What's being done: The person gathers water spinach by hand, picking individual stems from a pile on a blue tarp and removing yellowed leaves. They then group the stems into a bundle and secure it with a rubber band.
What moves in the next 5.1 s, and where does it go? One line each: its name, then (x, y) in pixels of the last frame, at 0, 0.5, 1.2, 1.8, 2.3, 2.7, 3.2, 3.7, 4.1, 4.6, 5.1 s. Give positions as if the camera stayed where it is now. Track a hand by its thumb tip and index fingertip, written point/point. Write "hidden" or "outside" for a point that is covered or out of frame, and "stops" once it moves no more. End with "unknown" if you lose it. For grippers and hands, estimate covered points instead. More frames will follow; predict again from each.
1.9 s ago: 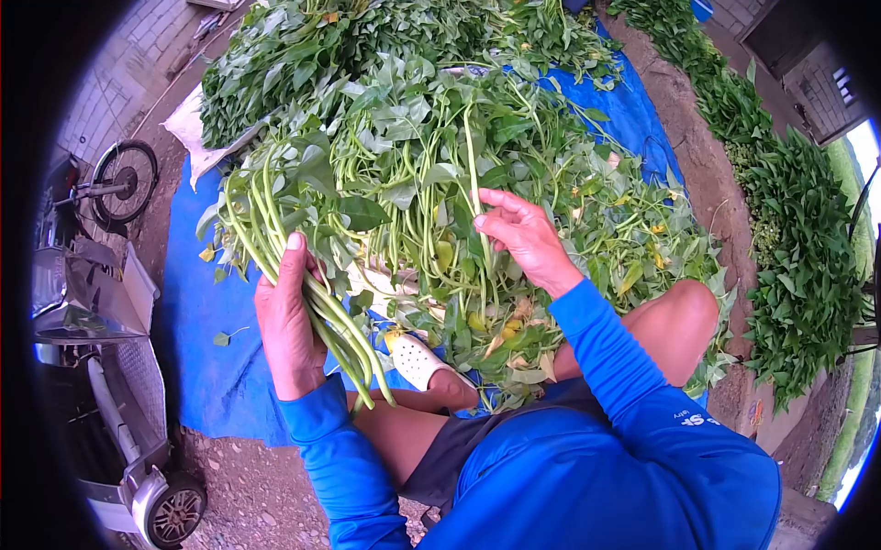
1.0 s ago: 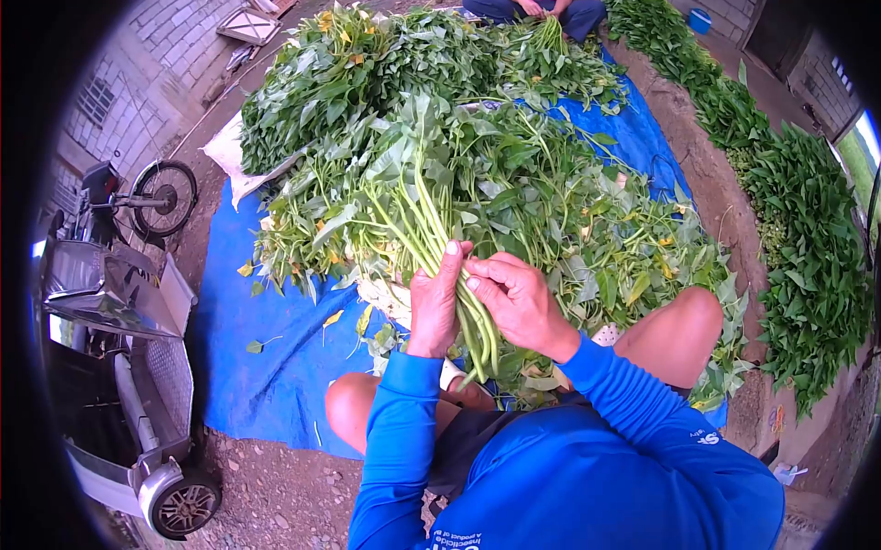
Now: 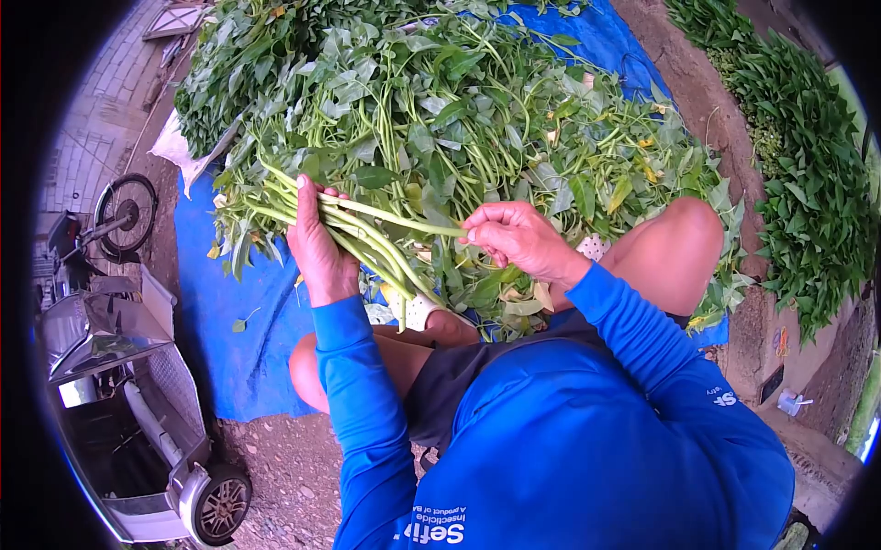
bundle of water spinach: (310, 209) (261, 229) (253, 232) (244, 235) (221, 255) (215, 256) (226, 251) (264, 210) (326, 205) (377, 187) (367, 186)
water spinach stem: hidden hidden hidden hidden (385, 155) (381, 137) (367, 95) (385, 113) (402, 124) (385, 172) hidden
left hand: (300, 181)/(316, 187) (241, 212)/(255, 211) (229, 226)/(245, 231) (232, 228)/(245, 229) (206, 242)/(221, 241) (216, 246)/(231, 250) (231, 235)/(243, 236) (298, 207)/(303, 212) (364, 211)/(362, 209) (412, 201)/(416, 199) (396, 198)/(399, 203)
right hand: (471, 235)/(459, 235) (594, 190)/(597, 179) (424, 195)/(412, 194) (379, 285)/(370, 274) (407, 219)/(409, 220) (386, 187)/(398, 190) (401, 115)/(402, 116) (415, 166)/(418, 156) (425, 175)/(423, 161) (418, 218)/(406, 197) (447, 218)/(450, 208)

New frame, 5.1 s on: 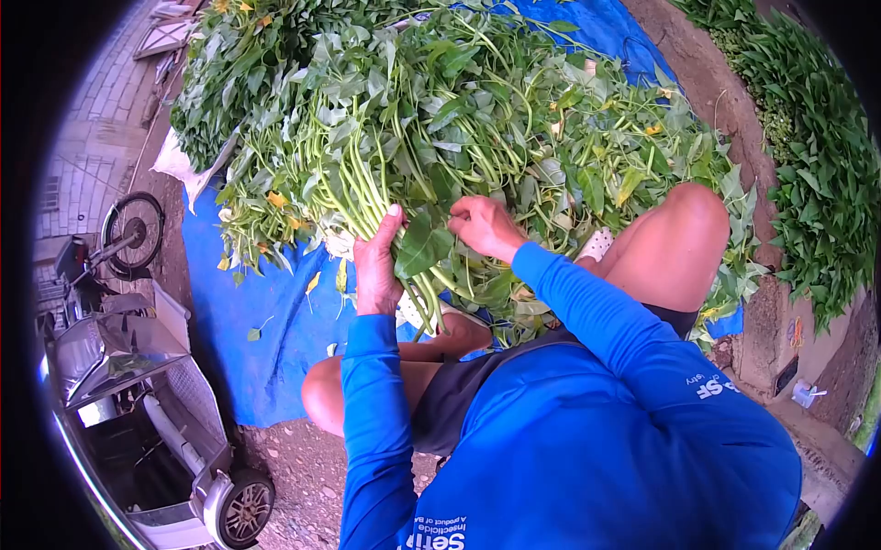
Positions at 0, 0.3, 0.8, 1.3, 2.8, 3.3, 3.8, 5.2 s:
bundle of water spinach: (365, 199) (307, 213) (259, 244) (214, 282) (439, 212) (414, 162) (343, 213) (371, 190)
water spinach stem: hidden (430, 190) (395, 152) (428, 92) hidden hidden hidden hidden
left hand: (395, 210)/(399, 214) (323, 220)/(335, 226) (278, 244)/(290, 244) (198, 306)/(211, 300) (470, 281)/(464, 254) (462, 237)/(416, 228) (376, 219)/(389, 228) (405, 226)/(414, 243)
right hand: (451, 223)/(454, 212) (447, 218)/(451, 208) (457, 173)/(458, 171) (539, 92)/(535, 96) (473, 207)/(409, 206) (419, 159)/(397, 153) (486, 319)/(481, 299) (507, 180)/(509, 182)

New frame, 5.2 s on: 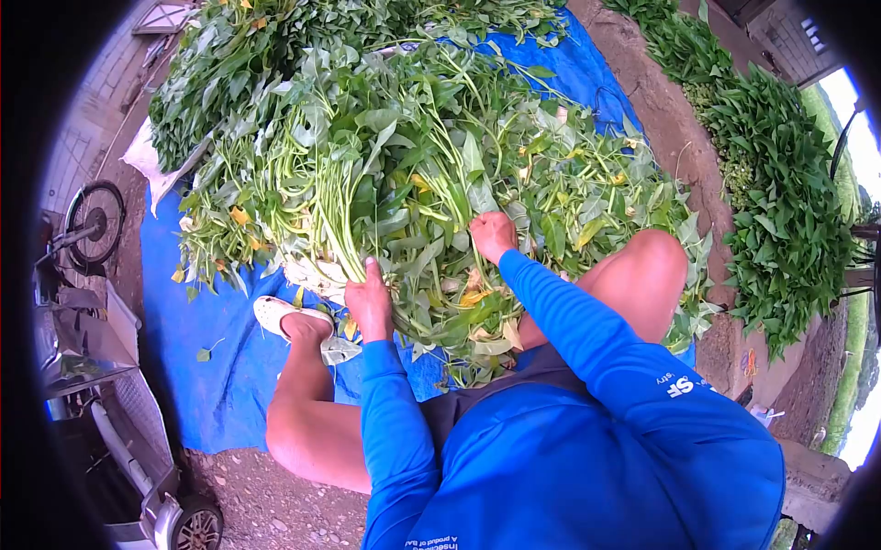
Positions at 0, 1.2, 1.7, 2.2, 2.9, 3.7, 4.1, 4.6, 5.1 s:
bundle of water spinach: (340, 220) (342, 212) (349, 230) (347, 225) (368, 245) (345, 249) (286, 256) (273, 245) (271, 246)
pair of water spinach stems: (457, 186) (502, 152) (455, 169) (458, 160) (392, 244) hidden hidden hidden hidden
handful of water spinach with yellow leaves: hidden hidden hidden hidden hidden hidden (432, 175) (412, 138) (426, 86)
left hand: (371, 260)/(378, 278) (382, 265)/(385, 275) (384, 261)/(391, 273) (385, 263)/(388, 274) (410, 265)/(415, 267) (385, 266)/(387, 272) (326, 266)/(332, 271) stops
right hand: (473, 222)/(475, 224) (517, 186)/(524, 177) (471, 209)/(478, 202) (464, 217)/(457, 200) (421, 291)/(412, 259) (483, 289)/(462, 272) (493, 182)/(501, 151) (424, 187)/(447, 147) (465, 118)/(467, 88)

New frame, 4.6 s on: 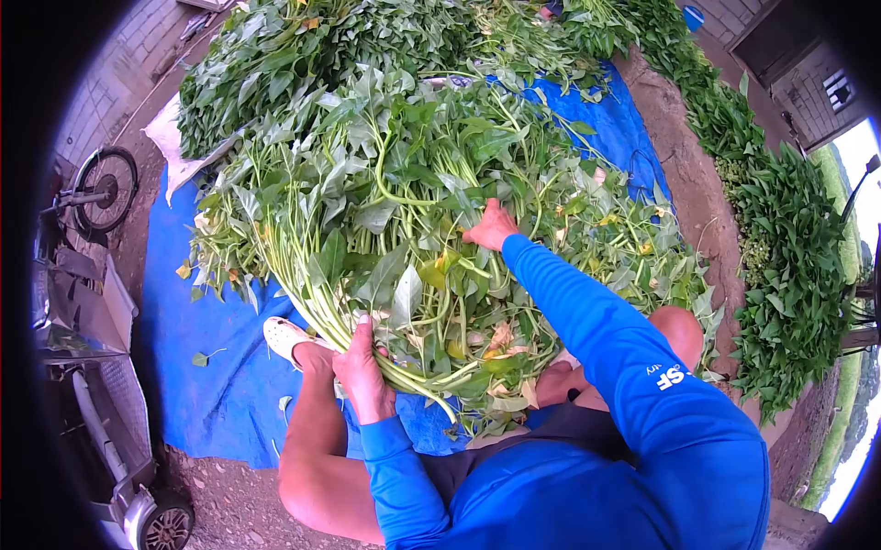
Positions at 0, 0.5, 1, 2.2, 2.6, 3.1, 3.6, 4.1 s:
bundle of water spinach: (310, 282) (309, 285) (302, 294) (330, 279) (335, 277) (373, 277) (370, 310) (356, 310)
handful of water spinach with yellow leaves: (461, 186) (496, 141) (529, 114) hidden hidden hidden hidden hidden
water spinach stem: hidden hidden hidden (455, 199) (498, 209) (397, 288) hidden hidden
left hand: (363, 319)/(365, 322) (365, 322)/(369, 325) (361, 331)/(365, 333) (378, 326)/(375, 325) (387, 324)/(382, 323) (414, 313)/(423, 312) (412, 318)/(414, 320) (397, 317)/(402, 322)
right hand: (466, 238)/(493, 200) (529, 182)/(529, 146) (589, 155)/(530, 148) (457, 215)/(461, 205) (493, 207)/(490, 178) (425, 316)/(411, 296) (512, 325)/(507, 319) (488, 393)/(481, 378)

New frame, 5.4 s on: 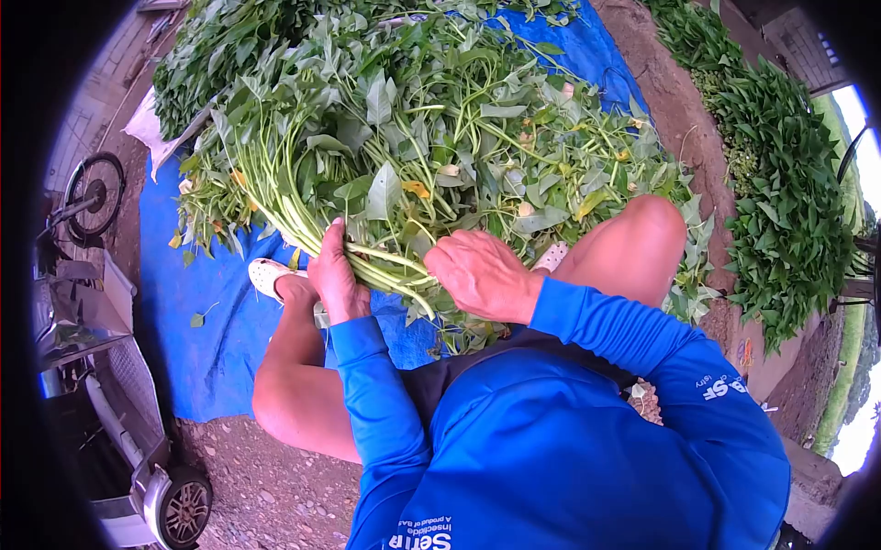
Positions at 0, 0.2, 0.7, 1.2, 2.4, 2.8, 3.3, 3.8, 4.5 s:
bundle of water spinach: (292, 206) (263, 218) (282, 191) (288, 183) (320, 188) (341, 197) (348, 200) (285, 210) (277, 201)
water spinach stem: hidden (471, 122) (466, 107) (499, 84) (437, 43) (374, 189) hidden hidden hidden
left hand: (338, 222)/(344, 222) (304, 223)/(313, 219) (330, 216)/(327, 214) (340, 210)/(342, 212) (368, 217)/(366, 218) (381, 220)/(393, 220) (395, 236)/(395, 241) (328, 238)/(333, 244) (328, 226)/(332, 233)
right hand: (448, 276)/(441, 269) (544, 193)/(537, 187) (454, 137)/(467, 138) (483, 107)/(489, 110) (473, 82)/(474, 84) (406, 227)/(406, 231) (412, 246)/(418, 243) (360, 78)/(351, 89) (439, 138)/(432, 134)

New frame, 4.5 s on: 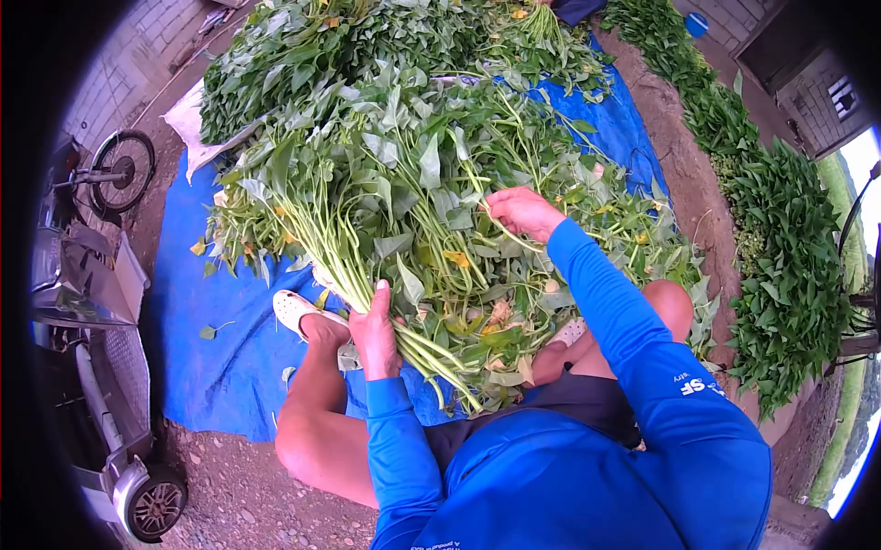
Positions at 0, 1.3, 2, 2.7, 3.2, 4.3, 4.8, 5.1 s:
bundle of water spinach: (333, 247) (370, 266) (370, 264) (377, 252) (379, 254) (388, 255) (402, 260) (401, 256)
water spinach stem: (475, 186) (396, 275) hidden hidden hidden hidden hidden hidden
left hand: (381, 282)/(381, 289) (407, 293)/(413, 287) (408, 289)/(404, 282) (420, 290)/(413, 284) (414, 292)/(415, 286) (429, 304)/(423, 291) (436, 312)/(431, 301) (434, 289)/(434, 283)
right hand: (488, 213)/(481, 207) (438, 325)/(435, 317) (513, 302)/(519, 289) (402, 249)/(401, 244) (431, 225)/(435, 222) (423, 273)/(421, 265) (506, 196)/(521, 181) (461, 337)/(460, 318)

